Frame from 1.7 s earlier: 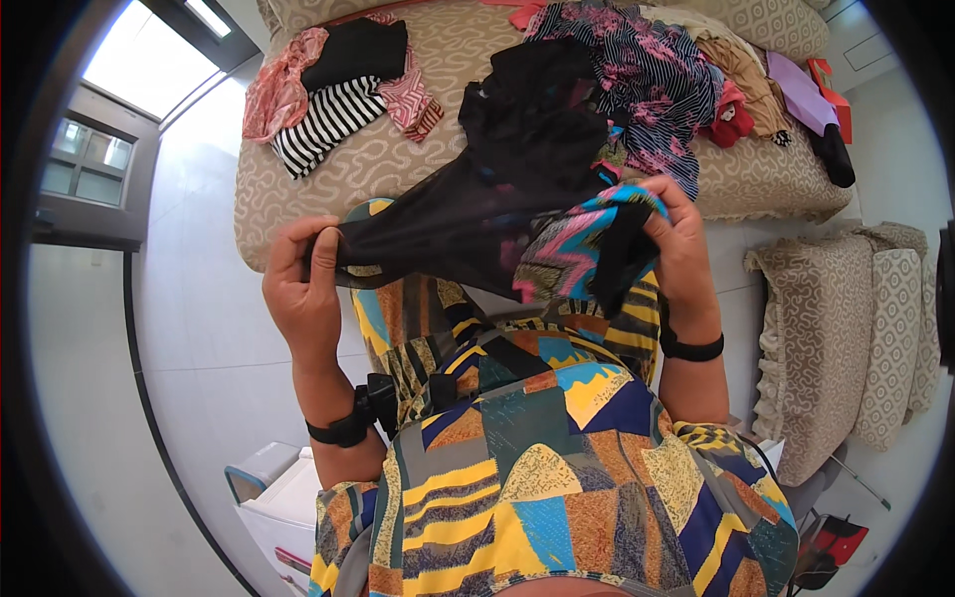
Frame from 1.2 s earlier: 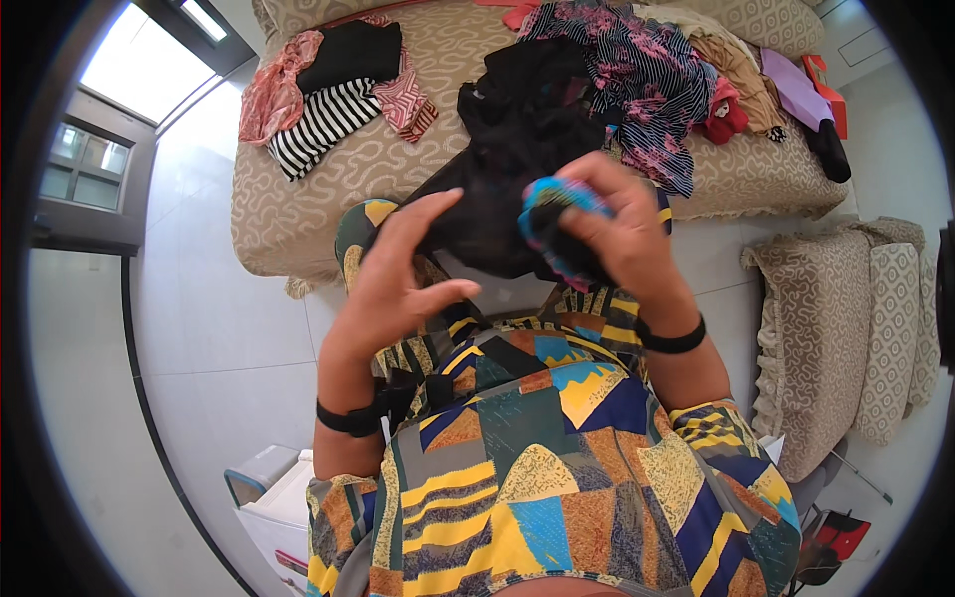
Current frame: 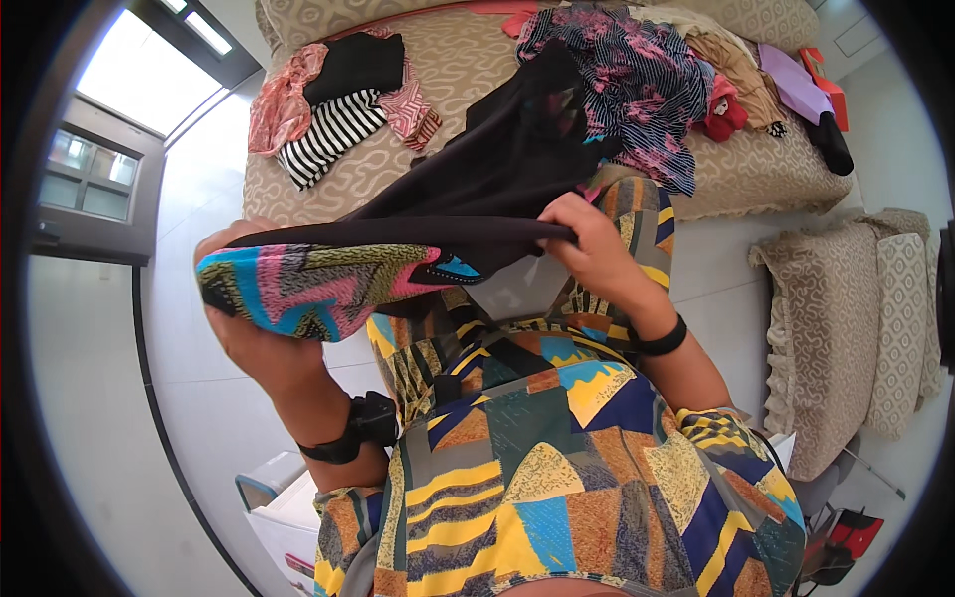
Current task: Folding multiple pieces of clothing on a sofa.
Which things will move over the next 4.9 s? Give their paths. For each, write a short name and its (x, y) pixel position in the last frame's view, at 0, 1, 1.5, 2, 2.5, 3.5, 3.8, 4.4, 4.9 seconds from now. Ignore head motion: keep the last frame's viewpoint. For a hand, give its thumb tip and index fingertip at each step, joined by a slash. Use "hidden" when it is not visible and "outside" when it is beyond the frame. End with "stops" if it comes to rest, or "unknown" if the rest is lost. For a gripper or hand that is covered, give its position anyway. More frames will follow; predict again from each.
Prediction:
black top with colorful zigzag panels: (455, 209) (445, 227) (430, 131) (448, 188) (454, 185) (456, 148) (437, 112) (431, 14) (468, 153)
left hand: (224, 273)/(256, 232) (128, 342)/(131, 316) (133, 217)/(149, 179) (449, 212)/(430, 164) (385, 211)/(386, 197) (311, 203)/(308, 174) (244, 128)/(259, 109) (198, 111)/(204, 75) (352, 283)/(364, 275)
right hand: (541, 236)/(540, 221) (694, 140)/(700, 124) (727, 59)/(712, 44) (477, 147)/(473, 134) (540, 128)/(540, 106) (685, 37)/(675, 41) (662, 9)/(652, 11) (744, 22)/(739, 9) (627, 227)/(627, 218)

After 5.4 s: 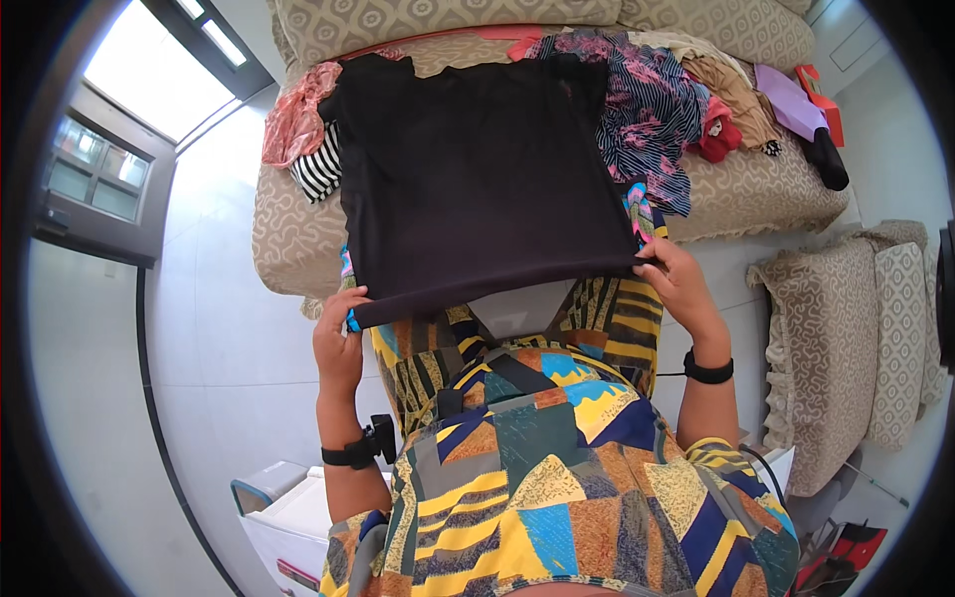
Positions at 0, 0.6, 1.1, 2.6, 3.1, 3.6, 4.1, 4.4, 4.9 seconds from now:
black top with colorful zigzag panels: (480, 187) (482, 173) (475, 128) (480, 145) (478, 139) (470, 129) (476, 131) stops
left hand: (358, 313)/(366, 303) (335, 243)/(336, 242) (334, 104)/(338, 105) (416, 211)/(398, 184) (395, 202)/(379, 181) (361, 181)/(351, 147) (419, 219)/(403, 180) (414, 213)/(401, 176) (394, 203)/(393, 184)
right hand: (641, 268)/(647, 259) (635, 168)/(639, 172) (604, 57)/(605, 57) (621, 137)/(630, 129) (543, 112)/(545, 94) (561, 49)/(561, 46) (580, 133)/(568, 134) (599, 177)/(590, 184) (574, 162)/(577, 167)

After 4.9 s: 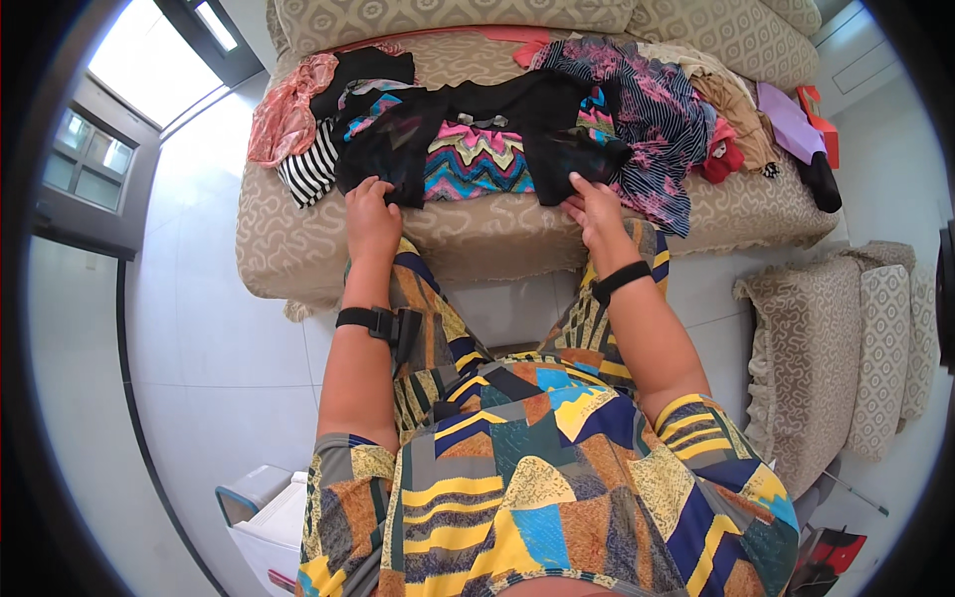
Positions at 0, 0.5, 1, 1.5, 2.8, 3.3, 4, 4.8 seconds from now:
black top with colorful zigzag panels: (477, 137) (487, 145) (439, 134) (415, 155) (427, 155) (427, 152) (460, 210) (453, 137)
left hand: (387, 208)/(387, 188) (386, 203)/(384, 195) (398, 204)/(394, 197) (394, 205)/(391, 197) (397, 205)/(398, 184) (394, 206)/(397, 189) (400, 270)/(398, 251) (386, 214)/(394, 186)
right hand: (574, 174)/(577, 179) (646, 166)/(638, 154) (459, 180)/(461, 159) (480, 199)/(477, 160) (491, 218)/(511, 184) (503, 190)/(502, 188) (546, 202)/(538, 187) (556, 181)/(547, 162)

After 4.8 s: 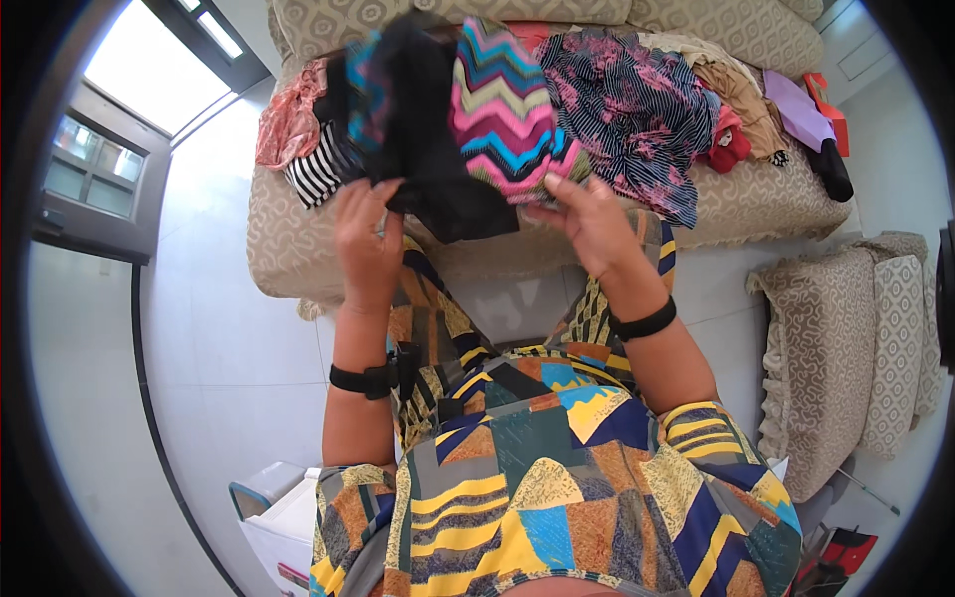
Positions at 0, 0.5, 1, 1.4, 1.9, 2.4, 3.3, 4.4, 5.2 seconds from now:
black top with colorful zigzag panels: (451, 134) (472, 207) (480, 144) (470, 147) (475, 142) (485, 152) (537, 127) (338, 114) (338, 114)
left hand: (388, 212)/(394, 184) (408, 267)/(410, 247) (418, 172)/(389, 128) (432, 208)/(417, 165) (432, 207)/(421, 163) (429, 202)/(426, 170) (428, 176)/(419, 166) (440, 199)/(440, 192) (427, 201)/(425, 200)
right hand: (555, 173)/(546, 155) (546, 250)/(537, 239) (542, 149)/(548, 131) (516, 203)/(518, 147) (533, 172)/(519, 147) (526, 197)/(512, 154) (538, 116)/(529, 113) (485, 128)/(482, 110) (589, 161)/(599, 139)

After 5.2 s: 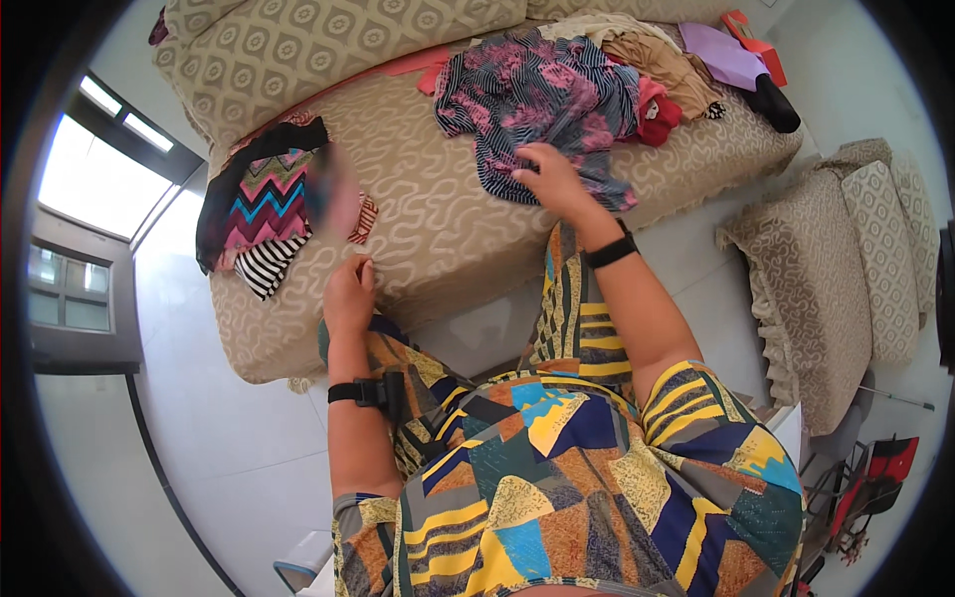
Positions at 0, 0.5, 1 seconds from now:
navy striped garment with pink flowers: (534, 107) (483, 184) (430, 218)
left hand: (368, 264)/(366, 262) (383, 270)/(384, 255) (318, 273)/(332, 252)
right hand: (513, 177)/(518, 151) (425, 338)/(400, 300) (435, 321)/(430, 296)

